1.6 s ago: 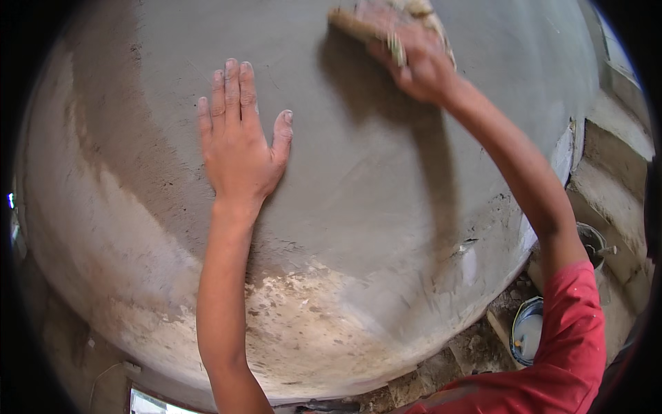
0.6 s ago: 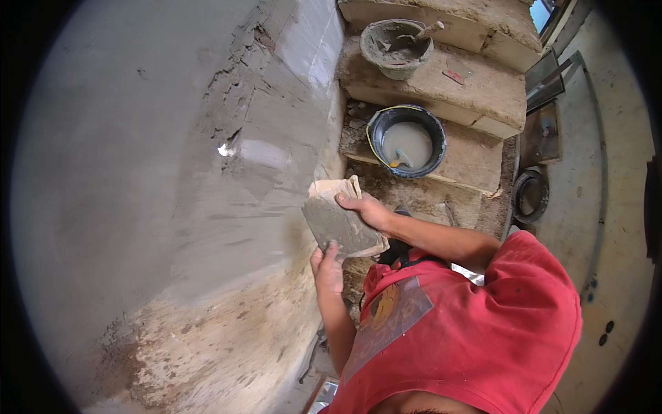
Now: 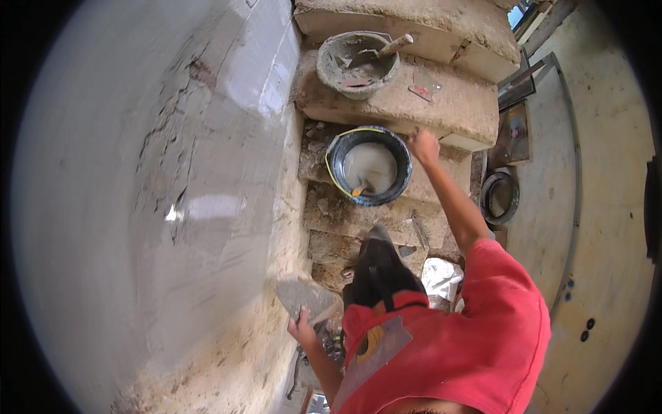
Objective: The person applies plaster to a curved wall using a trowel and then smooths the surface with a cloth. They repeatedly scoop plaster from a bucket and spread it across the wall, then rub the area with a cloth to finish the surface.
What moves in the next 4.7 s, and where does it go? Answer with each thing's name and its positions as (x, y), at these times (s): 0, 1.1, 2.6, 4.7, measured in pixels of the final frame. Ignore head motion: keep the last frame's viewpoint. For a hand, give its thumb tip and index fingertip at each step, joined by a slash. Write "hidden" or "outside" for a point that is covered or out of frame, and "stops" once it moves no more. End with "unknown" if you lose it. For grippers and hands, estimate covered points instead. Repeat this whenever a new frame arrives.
folded beige plaster-stained cloth pad: (305, 299) (323, 310) (277, 259) (318, 298)
flat red and grey plaster scraper: (423, 87) (394, 138) (395, 165) (463, 77)
left hand: (303, 308)/(299, 305) (322, 317)/(320, 315) (277, 279)/(272, 277) (319, 307)/(313, 308)
right hand: (410, 134)/(417, 135) (404, 148)/(409, 144) (405, 179)/(399, 172) (471, 116)/(471, 114)

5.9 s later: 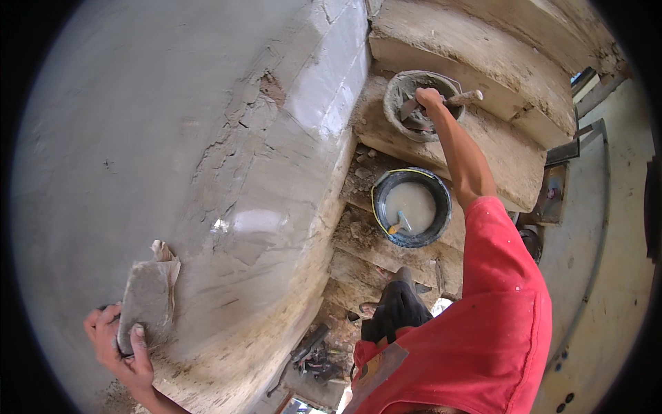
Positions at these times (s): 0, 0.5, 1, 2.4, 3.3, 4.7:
folded beige plaster-stained cloth pad: (151, 298) (149, 294) (145, 297) (92, 355) stops
flat red and grey plaster scraper: (410, 107) (411, 100) (430, 82) hidden hidden hidden
left hand: (135, 329)/(127, 324) (132, 325)/(123, 322) (138, 322)/(125, 310) (85, 364)/(78, 373) (81, 362)/(76, 371) (80, 362)/(76, 370)
right hand: (419, 93)/(418, 101) (420, 92)/(417, 97) (445, 94)/(444, 87) unknown

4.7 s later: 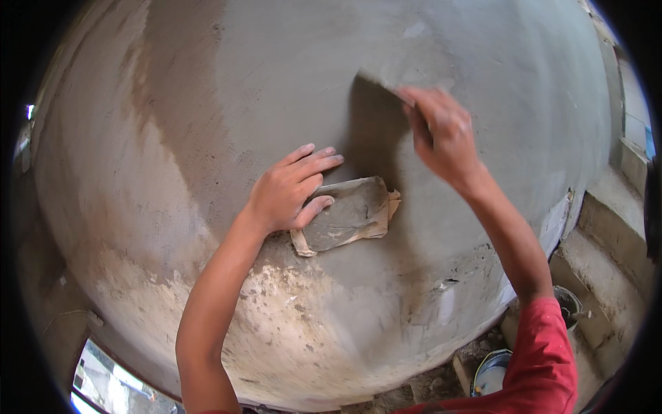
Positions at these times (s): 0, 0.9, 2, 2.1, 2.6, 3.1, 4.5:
folded beige plaster-stained cloth pad: (344, 215) (348, 237) (348, 235) (349, 234) (372, 192) (371, 193) (410, 336)
flat red and grey plaster scraper: (385, 91) (346, 158) (379, 111) (387, 153) (494, 107) (442, 162) (558, 306)
left hand: (327, 200)/(310, 192) (334, 225)/(330, 207) (330, 223)/(317, 214) (333, 219)/(318, 210) (352, 170)/(337, 162) (346, 171)/(336, 164) (390, 334)/(384, 329)
right hand: (411, 103)/(403, 85) (377, 159)/(354, 138) (418, 130)/(401, 108) (428, 147)/(414, 130) (506, 143)/(508, 124) (462, 177)/(465, 148) (563, 318)/(568, 306)

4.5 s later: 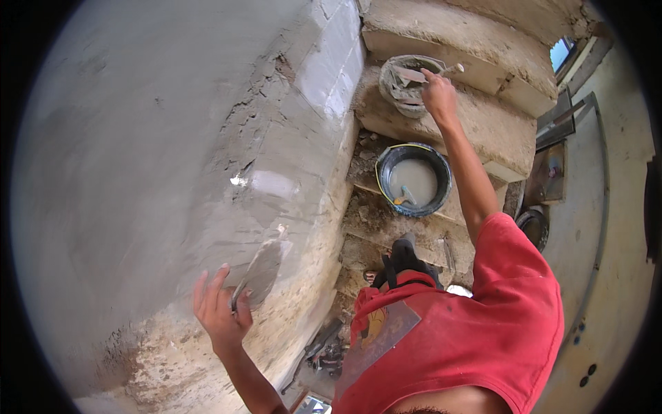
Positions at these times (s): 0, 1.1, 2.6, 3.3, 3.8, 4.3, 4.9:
folded beige plaster-stained cloth pad: (260, 269) (297, 223) hidden hidden hidden hidden hidden
flat red and grey plaster scraper: (411, 77) (409, 108) hidden hidden hidden hidden hidden
left hand: (241, 292)/(233, 293) (263, 270)/(244, 262) unknown
right hand: (427, 88)/(424, 72) (290, 220)/(275, 201) unknown

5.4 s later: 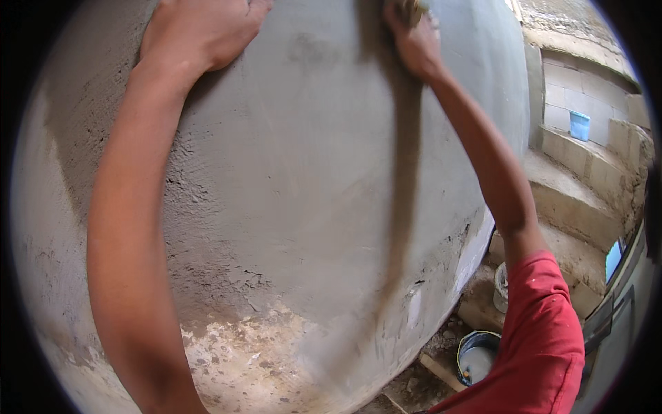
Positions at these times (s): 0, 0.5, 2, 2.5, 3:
folded beige plaster-stained cloth pad: (414, 14) hidden (429, 45) (385, 63) (371, 150)
right hand: (383, 5)/outside (375, 3)/outside (400, 55)/(405, 22) (372, 88)/(364, 51) (358, 151)/(337, 107)

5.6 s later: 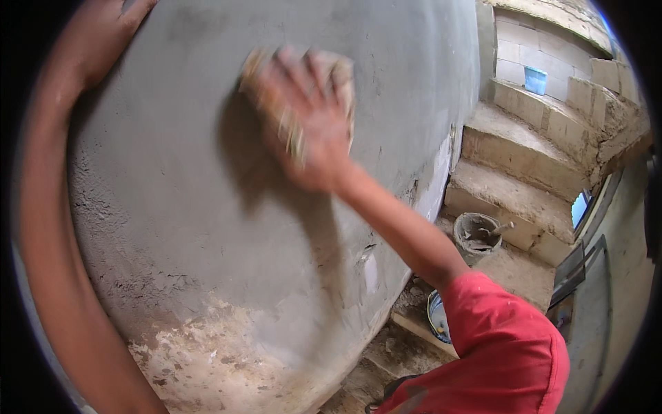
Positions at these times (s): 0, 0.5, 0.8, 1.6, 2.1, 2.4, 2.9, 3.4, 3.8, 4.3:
folded beige plaster-stained cloth pad: (298, 101) (287, 161) (309, 78) (333, 30) (301, 44) (356, 13) (311, 171) (345, 217) (358, 224) (360, 305)
right hand: (277, 136)/(271, 87) (276, 167)/(256, 125) (285, 115)/(282, 68) (294, 51)/(303, 11) (302, 44)/outside (333, 25)/outside (294, 170)/(267, 125) (308, 215)/(306, 177) (321, 219)/(323, 180) (352, 320)/(346, 303)

